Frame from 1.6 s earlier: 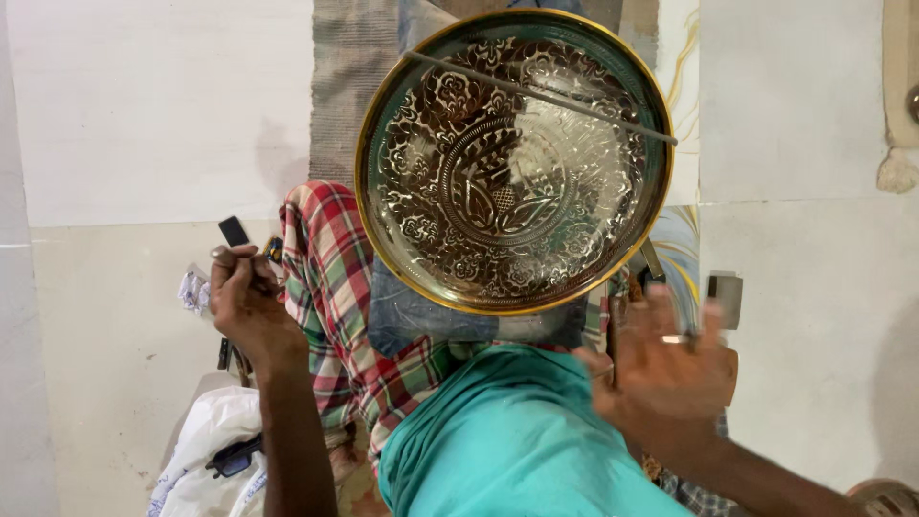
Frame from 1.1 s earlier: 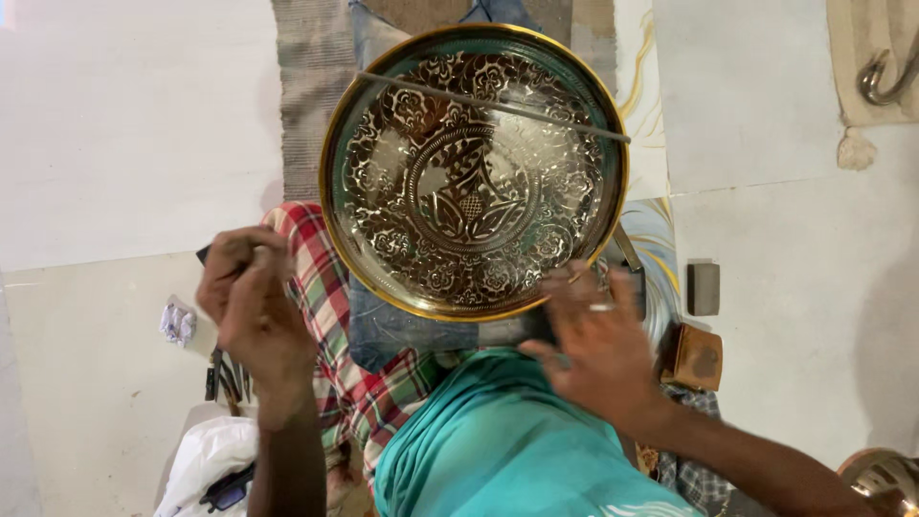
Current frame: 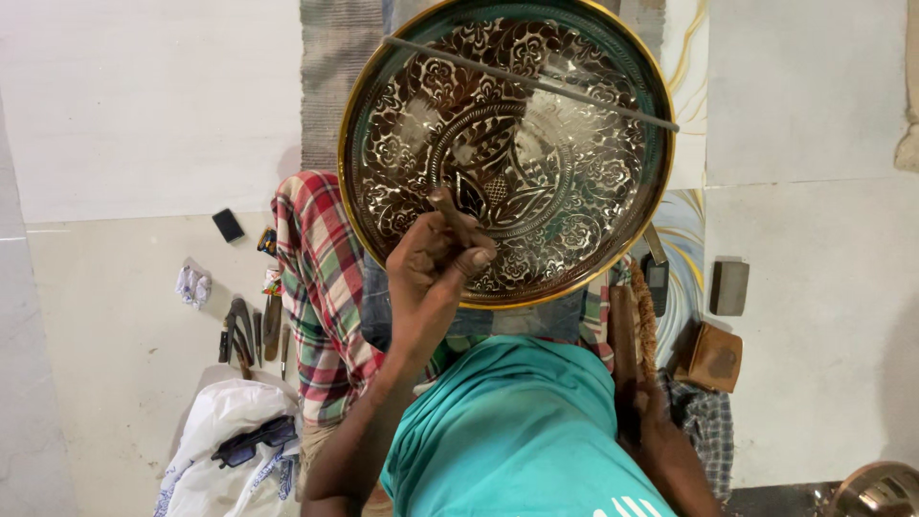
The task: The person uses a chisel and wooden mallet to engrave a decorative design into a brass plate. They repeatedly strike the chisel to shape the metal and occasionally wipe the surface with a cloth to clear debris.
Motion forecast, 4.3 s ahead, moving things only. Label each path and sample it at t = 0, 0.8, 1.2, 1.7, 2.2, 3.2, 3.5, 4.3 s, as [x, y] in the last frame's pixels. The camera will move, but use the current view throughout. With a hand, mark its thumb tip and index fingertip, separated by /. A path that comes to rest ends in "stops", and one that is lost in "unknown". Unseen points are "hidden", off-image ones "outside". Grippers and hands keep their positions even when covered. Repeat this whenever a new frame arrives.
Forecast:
wooden mallet stick: [625, 349] [616, 290] [533, 232] [539, 211] [540, 217] [542, 229] [530, 237] [526, 227]
small engraving chisel: [457, 223] [471, 248] [475, 256] [474, 258] [472, 257] [479, 266] stops
left hand: [484, 251]/[474, 227] [476, 280]/[482, 236] [475, 284]/[480, 250] [465, 281]/[474, 251] [462, 283]/[475, 250] [464, 286]/[478, 252] [475, 297]/[476, 253] [464, 284]/[470, 265]
right hand: [609, 428]/[643, 373] [582, 350]/[594, 334] [610, 296]/[575, 215] [643, 279]/[576, 183] [642, 274]/[572, 182] [653, 281]/[570, 210] [638, 284]/[563, 213] [644, 269]/[547, 207]

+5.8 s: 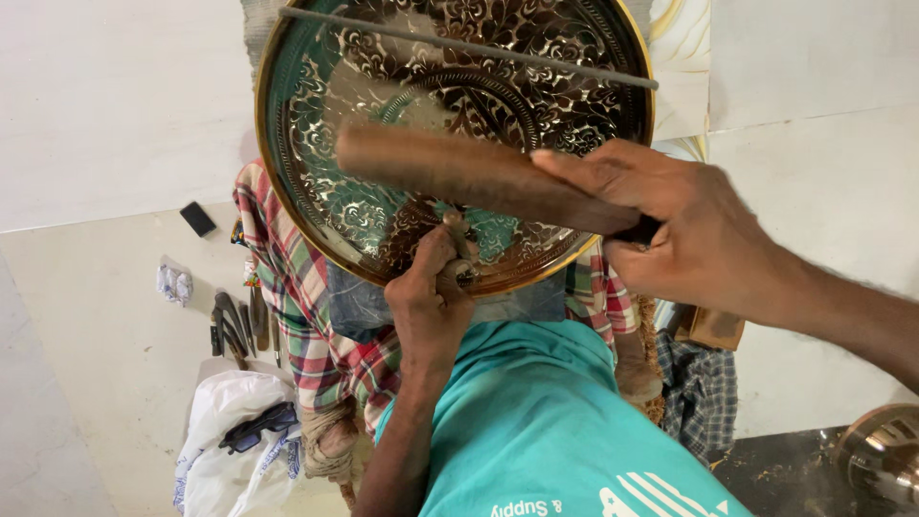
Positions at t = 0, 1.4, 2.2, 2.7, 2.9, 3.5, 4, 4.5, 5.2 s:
wooden mallet stick: [495, 180] [492, 146] [688, 209] [522, 181] [502, 199] [482, 187] [485, 192] [500, 156] [535, 111]
small engraving chisel: [458, 237] [462, 234] [475, 220] [472, 224] [468, 238] [468, 238] [471, 239] [483, 223] [478, 221]
left hand: [445, 260]/[457, 237] [446, 254]/[455, 226] [453, 247]/[470, 209] [446, 252]/[466, 207] [444, 249]/[464, 209] [445, 261]/[463, 218] stops
right hand: [619, 243]/[545, 146] [609, 235]/[559, 138] [597, 328]/[607, 311] [581, 280]/[604, 250] [611, 263]/[622, 224] [605, 259]/[600, 213] [608, 260]/[608, 219] [596, 270]/[600, 216] [591, 214]/[603, 169]

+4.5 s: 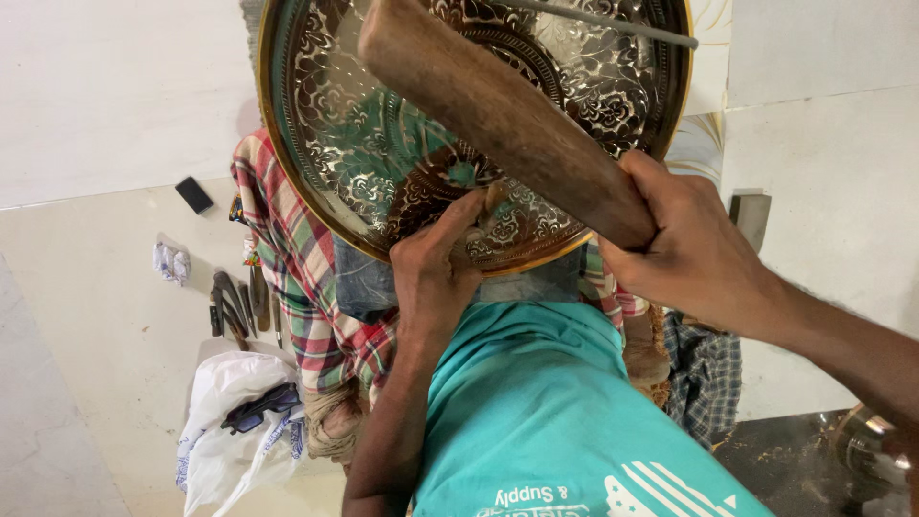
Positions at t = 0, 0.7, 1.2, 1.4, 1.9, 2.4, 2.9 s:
wooden mallet stick: [511, 129] [553, 79] [627, 141] [607, 180] [634, 160] [568, 173] [564, 164]
small engraving chisel: [491, 201] [486, 199] [502, 185] [514, 211] [520, 204] [513, 203] [481, 188]
left hand: [455, 251]/[475, 191] [454, 243]/[470, 195] [467, 227]/[492, 171] [458, 236]/[505, 187] [460, 240]/[505, 184] [457, 232]/[499, 192] [453, 211]/[481, 170]
right hand: [609, 250]/[615, 193] [607, 191]/[622, 142] [574, 272]/[593, 245] [584, 293]/[606, 271] [626, 251]/[641, 226] [635, 249]/[649, 212] [633, 252]/[656, 215]

